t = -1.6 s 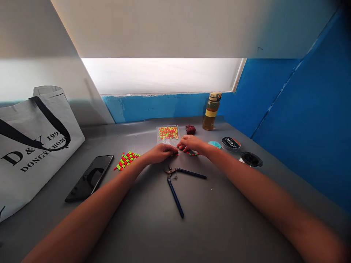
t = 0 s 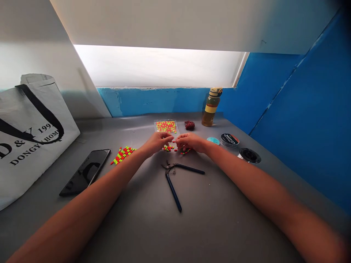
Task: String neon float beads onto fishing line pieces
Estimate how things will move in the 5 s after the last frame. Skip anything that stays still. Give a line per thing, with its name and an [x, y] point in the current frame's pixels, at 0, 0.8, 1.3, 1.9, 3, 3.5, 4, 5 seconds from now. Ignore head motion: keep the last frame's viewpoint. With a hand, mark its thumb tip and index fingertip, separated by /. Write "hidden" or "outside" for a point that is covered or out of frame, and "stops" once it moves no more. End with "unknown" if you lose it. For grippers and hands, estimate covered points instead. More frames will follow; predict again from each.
small neon float bead: hidden [169, 150] [169, 147] [173, 141] stops
left hand: [174, 138]/[173, 141] [168, 150]/[169, 151] [170, 147]/[170, 147] [172, 139]/[172, 138] stops

